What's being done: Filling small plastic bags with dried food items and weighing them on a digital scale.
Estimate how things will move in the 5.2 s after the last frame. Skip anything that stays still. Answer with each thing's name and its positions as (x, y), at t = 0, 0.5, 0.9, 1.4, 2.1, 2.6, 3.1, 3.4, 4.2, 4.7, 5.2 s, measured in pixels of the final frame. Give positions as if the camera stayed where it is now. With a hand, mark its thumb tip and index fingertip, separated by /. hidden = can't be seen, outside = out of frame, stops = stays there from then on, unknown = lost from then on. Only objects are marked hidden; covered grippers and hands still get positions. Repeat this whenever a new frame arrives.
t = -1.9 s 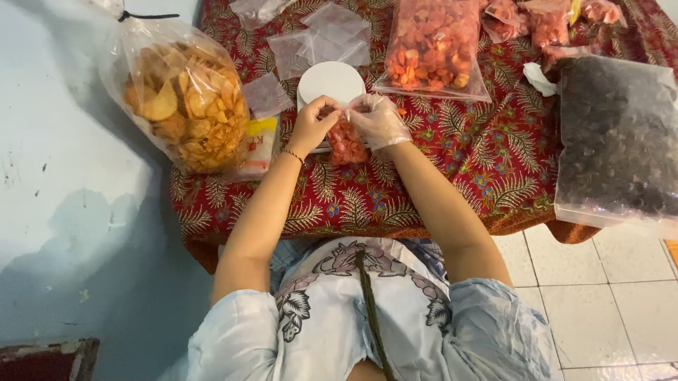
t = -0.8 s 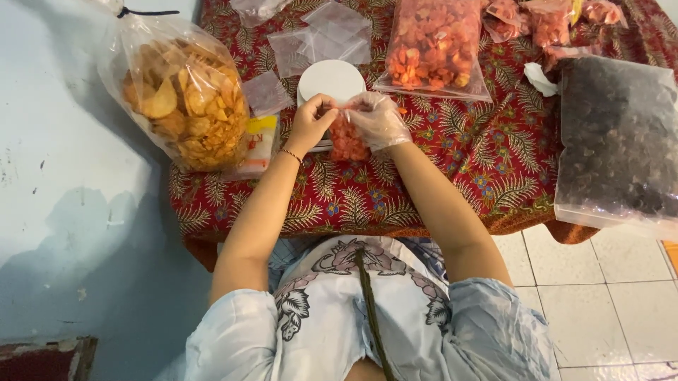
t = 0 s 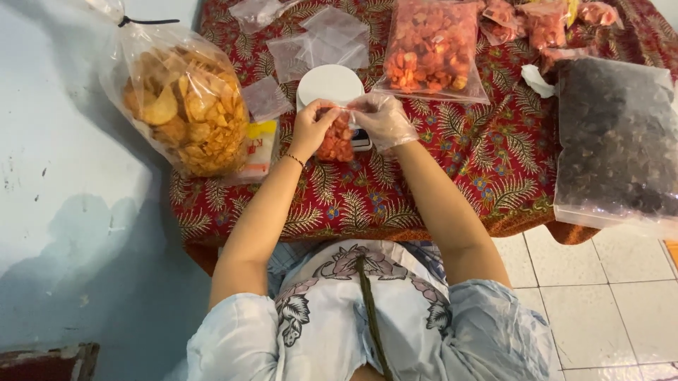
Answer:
small zip bag filled with red-orange snacks: (336, 138) (336, 139) (335, 141) (338, 139) (342, 142) (346, 141) (340, 139) (331, 132) (334, 129) (328, 111) (336, 113)
left hand: (338, 111)/(337, 109) (339, 112)/(338, 108) (340, 114)/(339, 106) (337, 114)/(336, 110) (340, 116)/(338, 114) (337, 115)/(341, 113) (334, 111)/(336, 111) (323, 106)/(323, 107) (336, 112)/(323, 89) (333, 109)/(325, 95) (346, 129)/(334, 111)

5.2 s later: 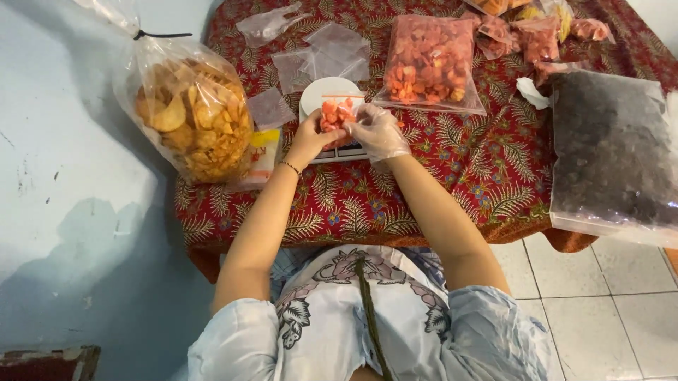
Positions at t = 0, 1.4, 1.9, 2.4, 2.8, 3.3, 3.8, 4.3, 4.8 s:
small zip bag filled with red-orange snacks: (337, 119) (284, 110) (284, 106) (285, 108) (286, 108) (282, 111) (274, 124) stops
small empty clear zip bag: (269, 109) (269, 109) (269, 109) (269, 109) (269, 109) (256, 75) (305, 95) (324, 117) (330, 122)
left hand: (347, 134)/(335, 116) (258, 94)/(264, 96) (312, 122)/(286, 103) (311, 124)/(293, 131) (310, 124)/(283, 98) (294, 104)/(266, 73) (313, 102)/(318, 87) (333, 135)/(334, 129) (331, 138)/(331, 131)
right hand: (342, 128)/(351, 119) (387, 99)/(382, 92) (392, 95)/(389, 86) (442, 83)/(446, 69) (452, 67)/(441, 71) (415, 99)/(421, 119) (409, 110)/(409, 104) (401, 111)/(404, 104) (408, 106)/(406, 99)

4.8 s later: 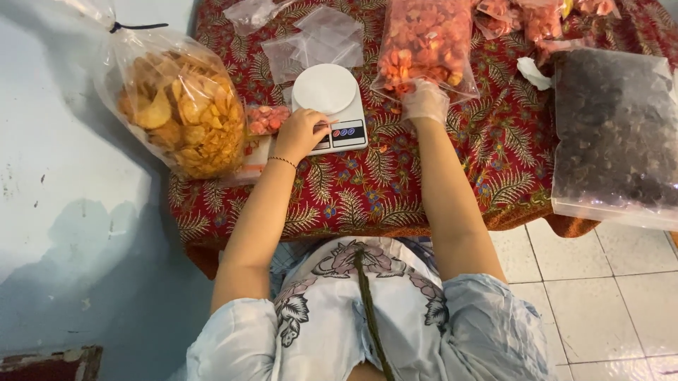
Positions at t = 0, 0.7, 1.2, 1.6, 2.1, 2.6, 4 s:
left hand: (326, 131)/(326, 123) (318, 121)/(325, 120) (322, 123)/(324, 115) (326, 128)/(326, 119) (329, 129)/(326, 123) (321, 127)/(328, 119) (328, 116)/(325, 114)
right hand: (404, 95)/(402, 87) (406, 96)/(401, 88) (402, 99)/(408, 94) (393, 94)/(402, 93) (394, 94)/(403, 90) (390, 89)/(398, 88) (339, 118)/(339, 122)

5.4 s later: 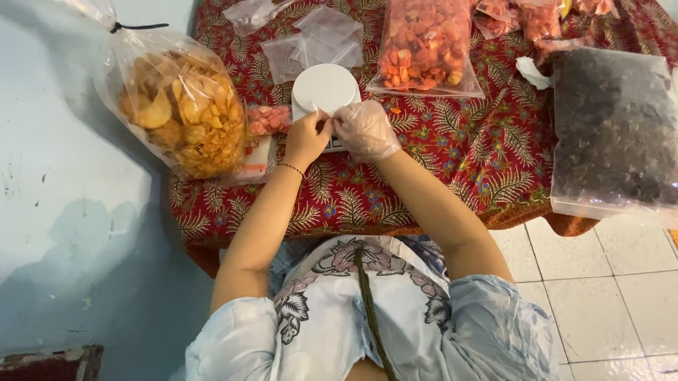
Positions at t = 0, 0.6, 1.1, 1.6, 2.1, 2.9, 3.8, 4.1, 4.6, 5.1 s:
right hand: (336, 126)/(344, 121) (337, 123)/(343, 125) (338, 118)/(347, 133) (336, 117)/(348, 130) (337, 124)/(341, 121) (337, 122)/(340, 128) stops

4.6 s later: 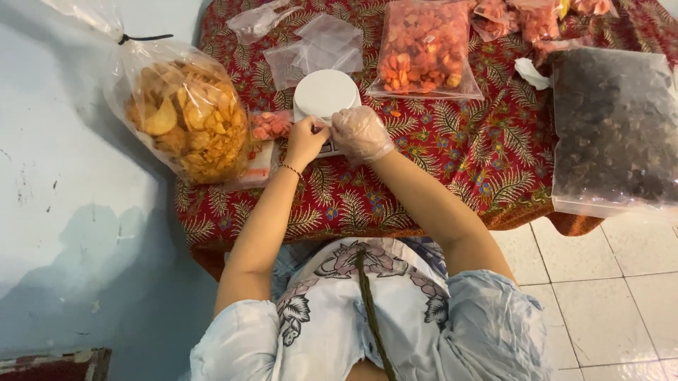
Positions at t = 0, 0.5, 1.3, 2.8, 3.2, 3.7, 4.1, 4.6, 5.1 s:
small empty clear zip bag: (325, 123) (331, 121) (327, 113) (314, 100) (319, 101) (320, 99) (321, 103) (316, 104) (316, 117)
left hand: (329, 128)/(323, 134) (333, 131)/(331, 137) (326, 125)/(326, 135) (317, 113)/(314, 111) (324, 116)/(317, 109) (321, 114)/(320, 114) (324, 119)/(320, 118) (317, 111)/(263, 103) (311, 111)/(309, 114)
right hand: (330, 129)/(345, 133) (340, 130)/(341, 136) (332, 120)/(344, 117) (334, 117)/(337, 116) (337, 115)/(342, 113) (339, 107)/(345, 112) (344, 105)/(350, 103) (338, 114)/(338, 110) (326, 125)/(332, 129)

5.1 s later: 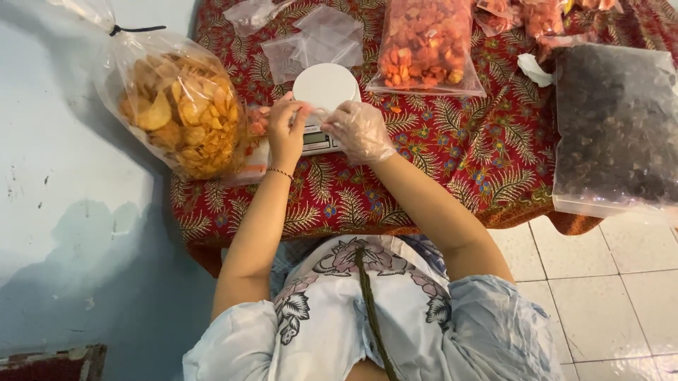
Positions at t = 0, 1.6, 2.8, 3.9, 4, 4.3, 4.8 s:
small empty clear zip bag: (315, 113) (328, 123) (328, 137) (323, 135) stops
left hand: (309, 107)/(308, 110) (330, 129)/(337, 112) (339, 139)/(351, 124) (320, 148)/(328, 118) (323, 148)/(328, 117) (330, 145)/(325, 116) (331, 143)/(324, 116)
right hand: (325, 121)/(331, 126) (331, 133)/(323, 117) (326, 152)/(326, 140) (326, 147)/(330, 147) (327, 148)/(330, 145) (361, 115)/(359, 113) (423, 101)/(416, 91)

